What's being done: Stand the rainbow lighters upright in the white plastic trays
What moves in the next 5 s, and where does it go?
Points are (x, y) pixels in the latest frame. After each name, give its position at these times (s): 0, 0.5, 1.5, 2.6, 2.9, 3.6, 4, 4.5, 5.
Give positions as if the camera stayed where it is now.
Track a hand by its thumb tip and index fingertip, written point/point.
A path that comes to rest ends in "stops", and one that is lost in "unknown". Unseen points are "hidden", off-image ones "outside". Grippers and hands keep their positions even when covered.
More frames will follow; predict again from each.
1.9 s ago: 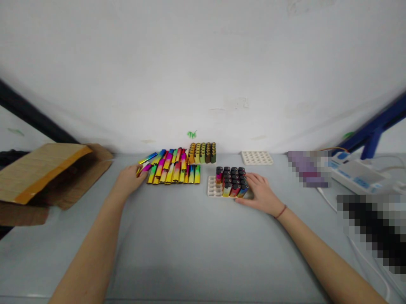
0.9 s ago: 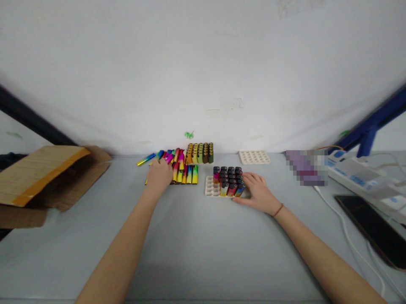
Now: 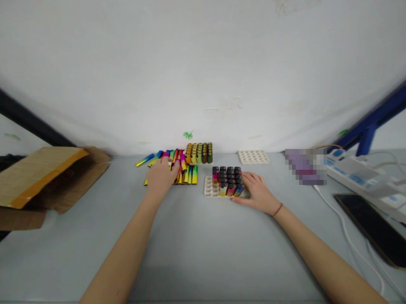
magenta rainbow lighter: (174, 160) (175, 169) stops
blue rainbow lighter: (145, 160) (144, 158) (191, 176) (186, 181) (188, 182) (200, 176) (215, 185) (219, 184) (219, 184)
left hand: (174, 160)/(169, 160) (144, 161)/(145, 160) (185, 162)/(193, 172) (181, 172)/(189, 186) (185, 175)/(190, 188) (204, 176)/(200, 173) (214, 185)/(212, 179) (218, 188)/(219, 182) (196, 177)/(196, 171)

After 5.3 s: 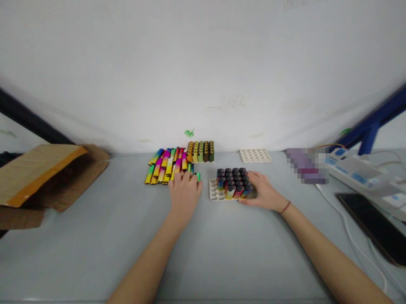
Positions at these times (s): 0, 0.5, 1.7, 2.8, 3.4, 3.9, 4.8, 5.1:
green rainbow lighter: (198, 177) (205, 181) (196, 183) (194, 183) (213, 181) (220, 186) stops
left hand: (200, 181)/(198, 183) (201, 187)/(202, 181) (192, 169)/(197, 191) (189, 170)/(196, 189) (214, 182)/(219, 180) (222, 189)/(225, 183) (219, 188)/(220, 180) (222, 192)/(224, 183)

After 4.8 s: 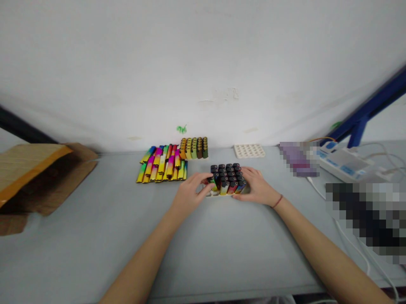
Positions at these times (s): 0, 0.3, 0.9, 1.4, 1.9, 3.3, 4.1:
magenta rainbow lighter: (170, 165) (170, 165) (170, 165) (170, 165) (170, 163) (187, 171) (184, 179)
left hand: (212, 184)/(213, 177) (215, 188)/(217, 179) (200, 176)/(203, 173) (144, 163)/(146, 165) (174, 166)/(169, 168) (195, 172)/(194, 175) (180, 168)/(186, 183)

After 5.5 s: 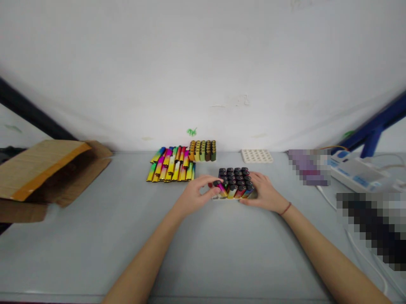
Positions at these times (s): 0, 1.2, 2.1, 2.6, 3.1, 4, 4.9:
blue rainbow lighter: (158, 154) (158, 154) (160, 151) (182, 148) (201, 176) (197, 178) (211, 172)
left hand: (220, 189)/(223, 184) (212, 183)/(215, 179) (163, 154)/(160, 155) (186, 152)/(184, 148) (198, 165)/(204, 181) (195, 169)/(200, 183) (210, 170)/(211, 166)

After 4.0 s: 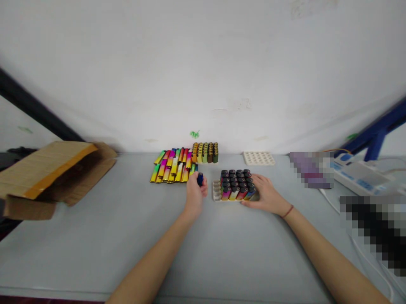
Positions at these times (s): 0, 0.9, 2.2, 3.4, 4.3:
blue rainbow lighter: (200, 179) (213, 173) (217, 176) stops
green rainbow lighter: (159, 157) (159, 157) (159, 157) (193, 166) (196, 175)
left hand: (197, 170)/(202, 185) (213, 172)/(214, 168) (155, 154)/(155, 155) (198, 159)/(192, 164) (193, 162)/(199, 169)

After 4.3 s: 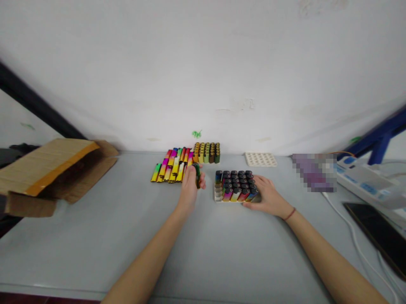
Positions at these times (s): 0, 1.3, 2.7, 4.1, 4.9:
green rainbow lighter: (197, 176) (191, 178) (214, 178) (218, 182) (218, 182)
left hand: (195, 162)/(200, 169) (188, 165)/(194, 180) (214, 181)/(216, 174) (183, 162)/(182, 157) (192, 169)/(188, 166)

